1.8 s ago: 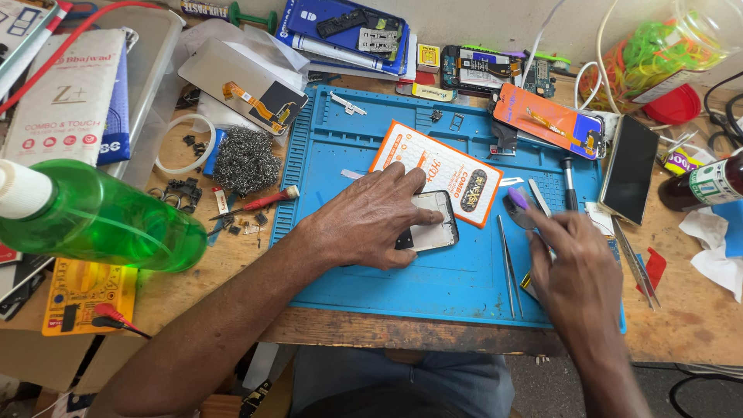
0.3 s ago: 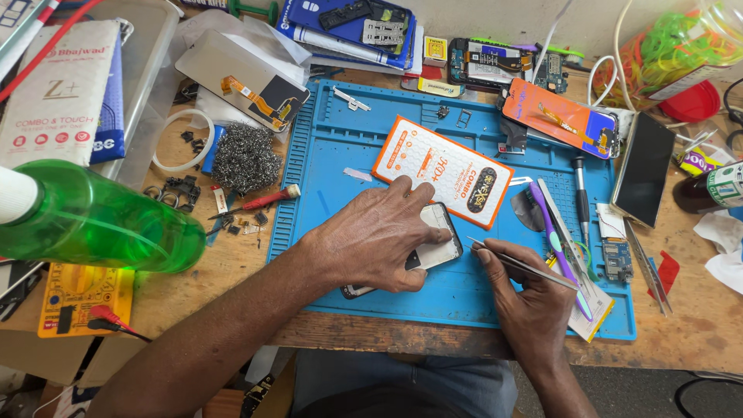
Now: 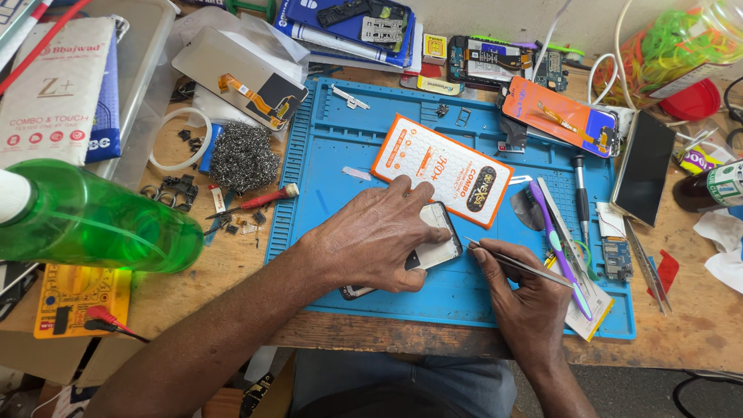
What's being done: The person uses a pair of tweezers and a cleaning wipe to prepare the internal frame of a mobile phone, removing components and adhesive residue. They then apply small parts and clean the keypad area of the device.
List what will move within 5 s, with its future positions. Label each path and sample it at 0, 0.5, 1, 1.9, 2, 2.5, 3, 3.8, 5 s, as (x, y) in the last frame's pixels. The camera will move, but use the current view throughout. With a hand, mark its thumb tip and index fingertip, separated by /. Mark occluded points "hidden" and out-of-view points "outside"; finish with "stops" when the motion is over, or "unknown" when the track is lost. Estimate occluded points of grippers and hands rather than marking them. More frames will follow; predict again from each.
metal tweezers: (521, 264) (521, 267) (518, 262) (516, 258) (518, 253) (517, 252) (512, 248) (505, 237) (493, 218)
right hand: (479, 258)/(484, 243) (476, 254)/(480, 242) (474, 251)/(480, 239) (475, 244)/(481, 234) (475, 244)/(481, 235) (474, 244)/(481, 235) (469, 236)/(474, 226) (461, 226)/(466, 218) (450, 211)/(458, 202)

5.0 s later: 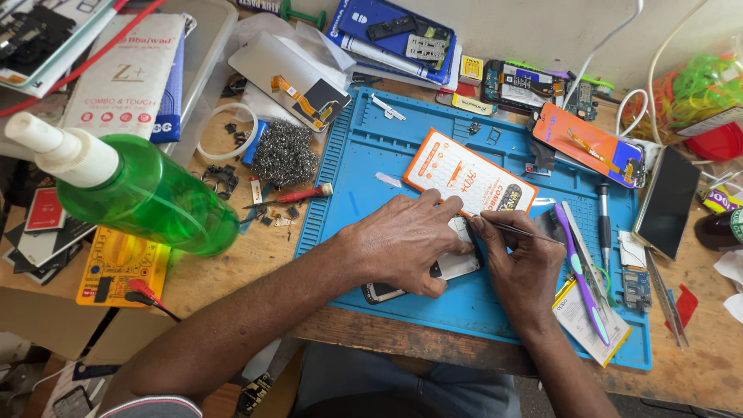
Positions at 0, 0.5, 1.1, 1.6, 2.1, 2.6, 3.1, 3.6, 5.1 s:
phone internal frame: (441, 262) (433, 258) (425, 261) (417, 263) (403, 266) (401, 265) (418, 260) (420, 262) (462, 275)
metal tweezers: (520, 231) (516, 234) (509, 258) (480, 259) (465, 263) (451, 247) (420, 244) (422, 239) (534, 305)
white cleaning wipe: (730, 267) (730, 267) (730, 267) hidden hidden hidden hidden hidden outside
left hand: (430, 283)/(463, 252) (418, 307)/(417, 224) (409, 305)/(400, 236) (402, 312)/(382, 242) (380, 317)/(358, 256) (381, 316)/(350, 261) (381, 316)/(347, 268) (380, 314)/(346, 265) (407, 307)/(405, 244)
right hand: (478, 222)/(485, 213) (478, 225)/(482, 214) (462, 237)/(464, 224) (432, 244)/(435, 234) (407, 252)/(407, 244) (396, 247)/(397, 239) (373, 252)/(377, 242) (380, 245)/(385, 237) outside

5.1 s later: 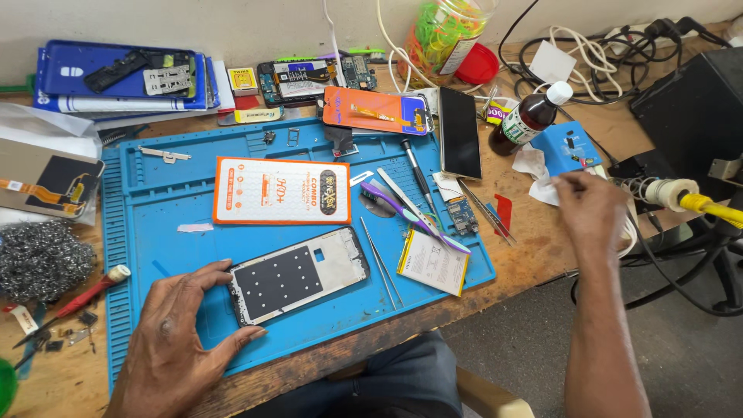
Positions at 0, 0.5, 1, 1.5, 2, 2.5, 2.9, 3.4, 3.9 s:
phone internal frame: (298, 275) (302, 275) (293, 279) (277, 292) (281, 297) (282, 300) (268, 312) (270, 289) (250, 250)
white cleaning wipe: (546, 189) (561, 200) (518, 161) (329, 264) (341, 250) (316, 241) (235, 287) (326, 269) (292, 258)
left hand: (259, 335)/(226, 278) (259, 333)/(228, 276) (250, 338)/(219, 278) (268, 348)/(265, 294) (266, 350)/(262, 303) (268, 353)/(260, 308) (266, 356)/(253, 316) (241, 339)/(207, 268) (147, 196)/(222, 172)
right hand: (556, 185)/(562, 181) (583, 202)/(585, 199) (521, 179)/(521, 169) (341, 266)/(343, 259) (358, 245)/(363, 239) (326, 242)/(327, 234) (261, 277)/(257, 271) (338, 264)/(334, 255) (306, 263)/(307, 253)

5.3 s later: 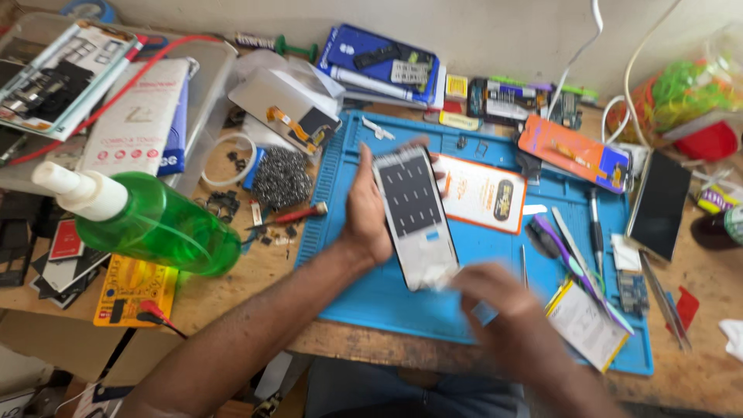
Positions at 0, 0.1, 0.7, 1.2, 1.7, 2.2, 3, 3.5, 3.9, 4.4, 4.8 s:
phone internal frame: (416, 218) (406, 201) (412, 212) (415, 214) (389, 185) (395, 199) (395, 198) (445, 258) (440, 255) (440, 249) (440, 249)
white cleaning wipe: (439, 279) (494, 226) (496, 281) (584, 267) stops
left hand: (362, 144)/(428, 141) (347, 133)/(417, 129) (357, 136)/(433, 142) (335, 129)/(432, 128) (323, 112)/(393, 107) (346, 124)/(402, 124) (374, 117)/(396, 130) (443, 191)/(448, 192) (439, 191)/(438, 188) (423, 164)/(417, 159) (427, 172)/(422, 165)
right hand: (472, 290)/(459, 270) (525, 245)/(517, 230) (522, 315)/(511, 285) (521, 241)/(539, 204) (549, 207)/(547, 197) (470, 174)/(475, 171) (461, 225)/(455, 231) (551, 253)/(541, 256) (484, 215)/(478, 217) (461, 232)/(451, 221) (450, 238)/(453, 227)

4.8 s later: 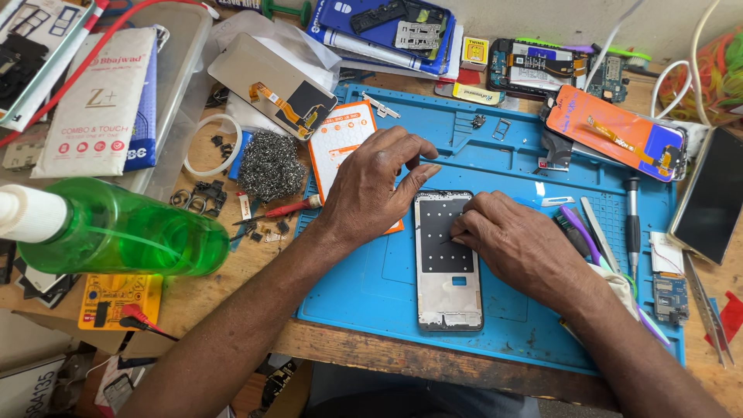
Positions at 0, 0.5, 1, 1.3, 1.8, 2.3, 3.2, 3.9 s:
left hand: (435, 171)/(429, 162) (454, 209)/(441, 209) (457, 211)/(447, 212) (458, 209)/(448, 213) (459, 203)/(452, 205) (460, 207)/(449, 210) (458, 207)/(450, 209) (469, 207)/(467, 211)
right hand: (461, 246)/(465, 232) (478, 218)/(485, 209) (490, 209)/(485, 203) (481, 222)/(483, 210) (484, 219)/(486, 214) (481, 220)/(485, 217) (481, 220)/(484, 214) (489, 222)/(490, 212)

